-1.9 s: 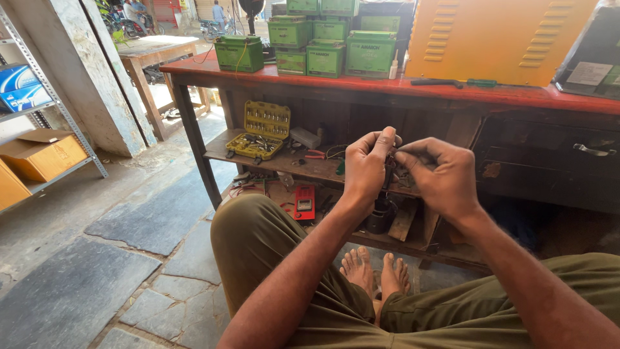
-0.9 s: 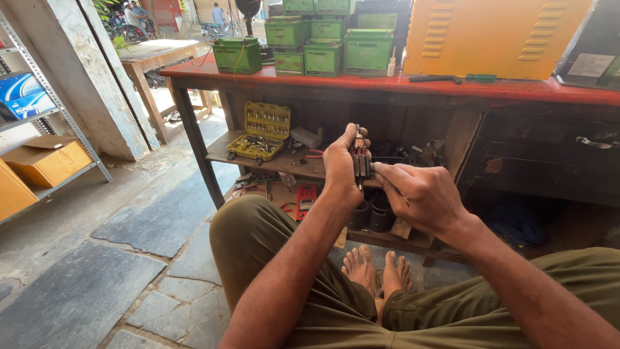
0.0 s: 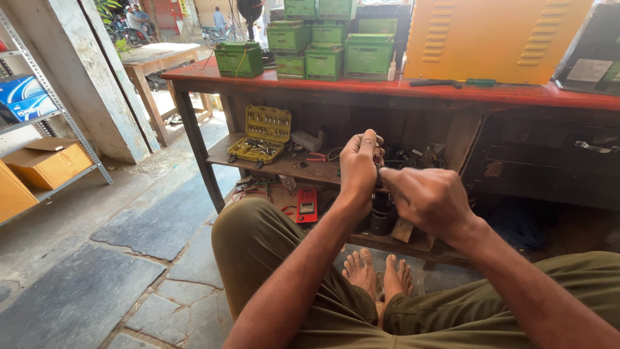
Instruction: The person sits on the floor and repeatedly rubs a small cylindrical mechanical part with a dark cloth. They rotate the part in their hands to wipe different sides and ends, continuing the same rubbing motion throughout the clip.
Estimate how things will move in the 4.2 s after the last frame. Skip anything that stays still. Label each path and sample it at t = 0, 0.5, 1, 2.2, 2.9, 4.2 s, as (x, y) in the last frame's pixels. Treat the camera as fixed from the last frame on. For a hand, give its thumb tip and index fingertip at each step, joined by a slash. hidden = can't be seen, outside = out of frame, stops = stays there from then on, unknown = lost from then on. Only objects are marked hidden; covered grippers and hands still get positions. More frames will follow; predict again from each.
small cylindrical motor armature: (377, 165) (389, 167) (389, 169) (362, 163) (383, 164) (372, 171)
left hand: (370, 130)/(381, 142) (382, 132)/(394, 145) (384, 133)/(398, 146) (340, 126)/(357, 133) (373, 128)/(385, 140) (374, 127)/(389, 137)
right hand: (387, 182)/(384, 172) (396, 159)/(396, 152) (399, 155)/(400, 150) (378, 196)/(374, 187) (391, 164)/(392, 157) (391, 157)/(384, 151)

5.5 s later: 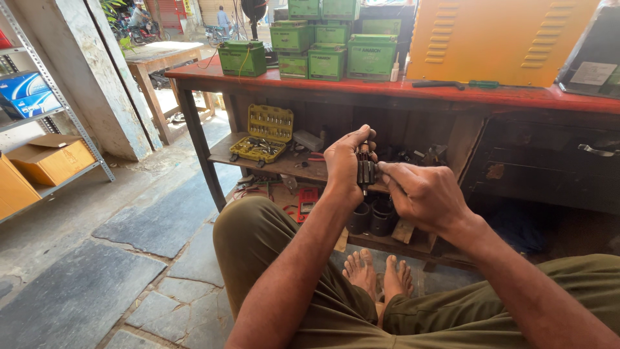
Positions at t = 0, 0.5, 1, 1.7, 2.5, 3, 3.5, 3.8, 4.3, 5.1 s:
small cylindrical motor armature: (365, 169) (353, 160) (368, 168) (375, 170) (378, 173) (360, 163) (358, 164) (360, 165) (373, 171) (393, 171)
left hand: (366, 127)/(371, 135) (345, 122)/(350, 126) (366, 127)/(368, 131) (374, 131)/(387, 135) (371, 137)/(389, 137) (341, 122)/(356, 116) (336, 122)/(351, 116) (339, 123)/(353, 115) (362, 128)/(375, 123) (389, 136)/(390, 127)
right hand: (387, 178)/(382, 167) (374, 194)/(367, 184) (376, 187)/(373, 176) (385, 182)/(385, 174) (387, 186)/(385, 179) (381, 189)/(376, 176) (386, 186)/(374, 177) (381, 186)/(370, 180) (383, 178)/(381, 170) (397, 158)/(399, 153)

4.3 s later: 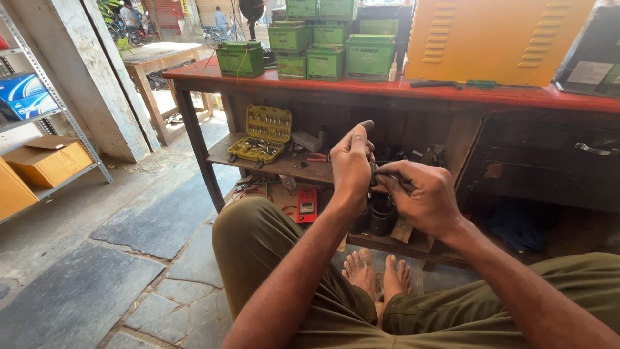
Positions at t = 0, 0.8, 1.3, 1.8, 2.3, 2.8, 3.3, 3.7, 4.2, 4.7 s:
small cylindrical motor armature: (372, 171) (392, 171) (388, 181) (393, 175) (378, 166) (370, 167) (362, 160) (358, 159) (370, 163) (380, 169)
thin copper wire: hidden hidden (392, 157) hidden hidden hidden (374, 166) (371, 172) hidden hidden
left hand: (360, 129)/(374, 124) (387, 136)/(389, 127) (382, 134)/(390, 130) (396, 140)/(409, 140) (375, 130)/(391, 134) (360, 135)/(372, 137) (341, 132)/(355, 133) (338, 128)/(349, 130) (358, 129)/(360, 131) (372, 136)/(375, 139)
right hand: (383, 178)/(380, 170) (396, 158)/(397, 152) (398, 160)/(401, 155) (404, 152)/(407, 147) (397, 154)/(394, 147) (383, 170)/(379, 162) (380, 172)/(376, 167) (377, 177)/(374, 175) (380, 187)/(377, 177) (393, 171)/(391, 163)

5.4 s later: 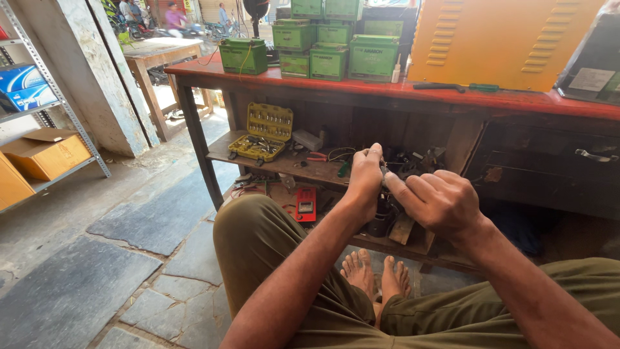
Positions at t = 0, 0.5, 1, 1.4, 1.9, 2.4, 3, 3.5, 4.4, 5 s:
small cylindrical motor armature: (383, 173) (387, 172) (396, 172) (397, 168) (375, 168) (341, 148) (228, 110) (259, 91) (313, 60) (365, 136)
thin copper wire: hidden hidden hidden hidden (383, 158) (366, 160) (357, 112) (447, 145) hidden hidden
left hand: (376, 145)/(381, 152) (377, 137)/(380, 142) (390, 139)/(394, 143) (393, 139)/(404, 144) (363, 134)/(377, 137) (320, 128)/(333, 128) (199, 100)/(210, 100) (68, 23)/(67, 20) (298, 33)/(308, 43) (349, 109)/(361, 111)
right hand: (400, 182)/(393, 175) (396, 168)/(399, 161) (404, 156)/(405, 152) (407, 157)/(406, 152) (388, 163)/(383, 157) (382, 169)/(373, 163) (467, 123)/(462, 123) (459, 144)/(452, 142) (559, 101)/outside (461, 113)/(453, 97)

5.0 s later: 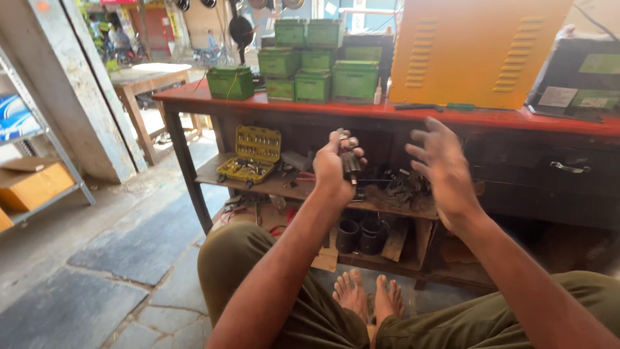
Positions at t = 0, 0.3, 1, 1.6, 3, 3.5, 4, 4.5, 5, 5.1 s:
small cylindrical motor armature: (349, 158) (365, 171) (360, 176) (357, 174) (376, 182) (379, 182) (382, 181) (367, 177) (357, 176) (355, 174)
thin copper wire: hidden hidden (372, 184) (366, 190) hidden hidden hidden (376, 168) (369, 173) (367, 175)
left hand: (332, 133)/(344, 134) (352, 136)/(366, 144) (351, 137)/(368, 141) (345, 139)/(357, 145) (376, 148)/(382, 153) (376, 149)/(387, 157) (381, 150)/(393, 162) (359, 143)/(378, 149) (340, 141)/(358, 143) (336, 141)/(355, 142)
right hand: (434, 136)/(427, 120) (387, 173)/(394, 148) (379, 188)/(378, 180) (372, 196)/(369, 190) (382, 191)/(384, 182) (390, 171)/(396, 166) (390, 169)/(396, 164) (380, 171)/(380, 166) (366, 188)/(366, 181) (366, 191)/(365, 181)

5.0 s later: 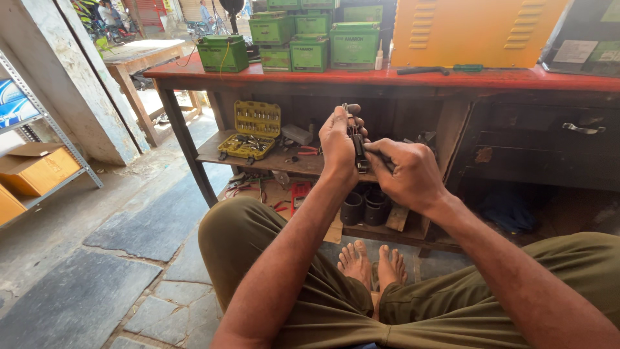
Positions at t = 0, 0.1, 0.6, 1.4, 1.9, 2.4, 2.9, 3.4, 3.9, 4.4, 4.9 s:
small cylindrical motor armature: (357, 145) (355, 143) (350, 135) (363, 140) (375, 144) (379, 148) (375, 144) (365, 146) (363, 146) (359, 149) (356, 145)
thin copper wire: (369, 141) (367, 142) (360, 149) hidden hidden hidden hidden hidden (372, 137) (368, 140) (365, 144)
left hand: (338, 108)/(358, 109) (333, 108)/(354, 108) (326, 108)/(347, 105) (353, 104)/(370, 112) (371, 109)/(386, 120) (383, 113)/(389, 127) (377, 107)/(388, 119) (361, 106)/(371, 112) (354, 106)/(367, 112) (351, 110)/(363, 118) (346, 106)/(359, 113)
right hand: (367, 157)/(366, 149) (367, 160)/(366, 150) (365, 157)/(364, 149) (372, 150)/(374, 142) (386, 132)/(389, 127) (387, 133)/(391, 125) (391, 129)/(392, 123) (383, 138)/(382, 134) (379, 145)/(374, 137) (378, 154)/(372, 141) (371, 158)/(370, 149)

